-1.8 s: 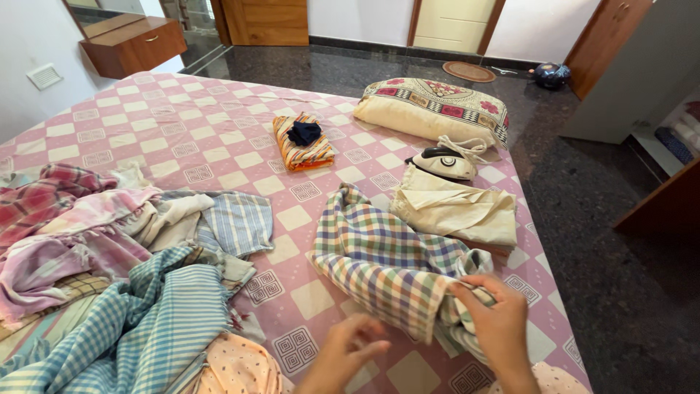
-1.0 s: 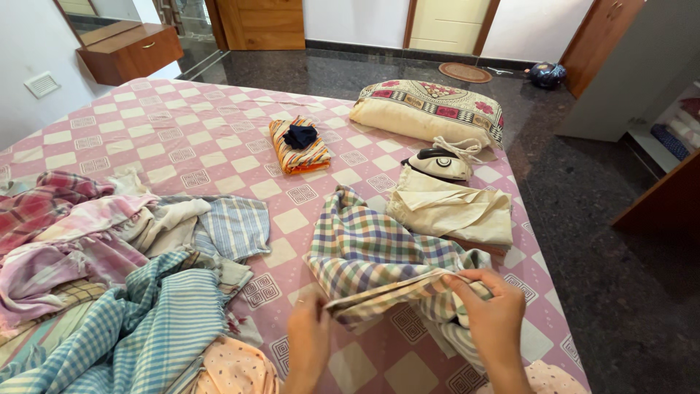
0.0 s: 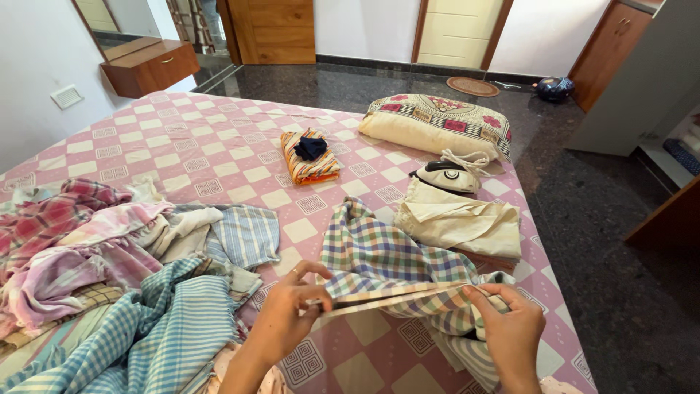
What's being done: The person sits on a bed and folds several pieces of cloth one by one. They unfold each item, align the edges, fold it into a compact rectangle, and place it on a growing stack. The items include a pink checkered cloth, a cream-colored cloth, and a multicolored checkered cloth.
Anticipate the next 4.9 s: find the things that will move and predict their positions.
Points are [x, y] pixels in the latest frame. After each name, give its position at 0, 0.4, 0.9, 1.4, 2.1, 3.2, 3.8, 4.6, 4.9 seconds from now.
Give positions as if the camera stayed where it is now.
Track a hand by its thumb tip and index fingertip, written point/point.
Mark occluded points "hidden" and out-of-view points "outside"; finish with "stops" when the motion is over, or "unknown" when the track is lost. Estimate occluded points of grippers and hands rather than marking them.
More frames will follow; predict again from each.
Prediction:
multicolored checkered cloth: [399, 276] [407, 274] [424, 152] [384, 196] [391, 317] [398, 341] [344, 334] [356, 346] [366, 340]
left hand: [319, 310]/[323, 302] [325, 272]/[317, 264] outside [282, 24]/[292, 20] [405, 324]/[405, 318] [372, 313]/[377, 306] [341, 272]/[346, 264] [353, 267]/[356, 257] [326, 262]/[325, 250]
right hand: [469, 290]/[479, 290] [475, 265]/[484, 261] [552, 32]/[570, 31] [508, 153]/[497, 144] [414, 337]/[426, 325] [407, 379]/[398, 364] [362, 378]/[352, 368] [409, 386]/[424, 375] [470, 359]/[473, 345]

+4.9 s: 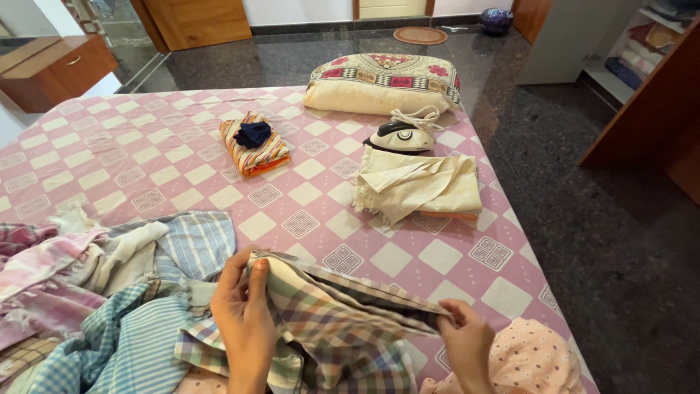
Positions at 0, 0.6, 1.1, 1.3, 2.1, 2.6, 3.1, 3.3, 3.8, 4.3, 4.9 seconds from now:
multicolored checkered cloth: [328, 328] [329, 321] [314, 240] [321, 145] [352, 62] [374, 75] [297, 130] [281, 120] [329, 273] [356, 291] [495, 265]
left hand: [262, 264]/[260, 250] [234, 268]/[231, 253] [149, 154]/[146, 143] [11, 10]/outside outside outside outside outside [429, 207]/[421, 184] [382, 369]/[369, 333] [256, 351]/[263, 336]
right hand: [438, 318]/[440, 303] [457, 316]/[459, 305] [437, 215]/[433, 208] outside outside outside outside outside [505, 292]/[513, 292] [465, 301]/[475, 297] outside

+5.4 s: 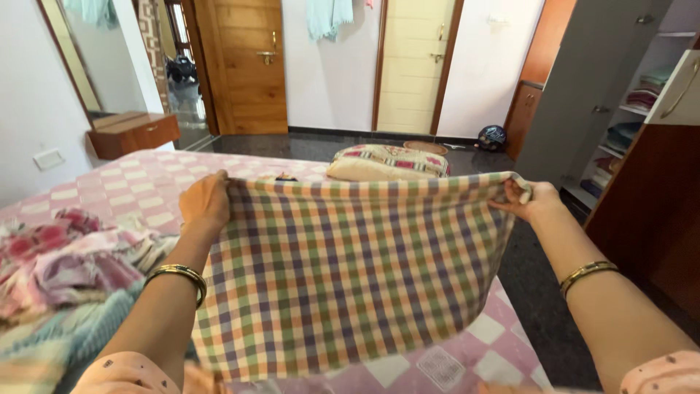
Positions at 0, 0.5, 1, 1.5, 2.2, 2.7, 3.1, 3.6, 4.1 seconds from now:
multicolored checkered cloth: [352, 271] [408, 265] [394, 345] [385, 342] stops
left hand: [222, 181]/[223, 180] [242, 279]/[247, 270] [236, 383]/[244, 382] [328, 344]/[327, 328] [299, 304]/[299, 286] [299, 275]/[300, 262] [303, 289]/[295, 270] [337, 333]/[328, 312] outside/[221, 391]
right hand: [525, 181]/[515, 177] [547, 256]/[539, 249] [529, 362]/[536, 364] [400, 326]/[401, 304] [390, 302]/[393, 281] [385, 291]/[390, 271] [410, 297]/[410, 278] [385, 323]/[386, 302] [438, 340]/[446, 317]

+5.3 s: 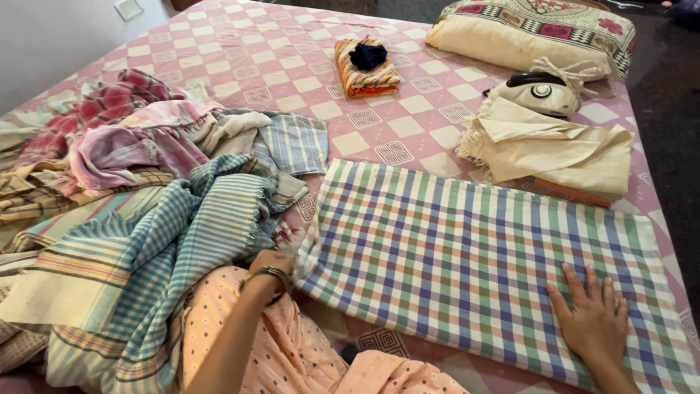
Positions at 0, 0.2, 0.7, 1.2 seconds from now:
left hand: [286, 263]/[289, 261] [297, 265]/[294, 258] [311, 268]/[310, 260] [305, 258]/[297, 251]

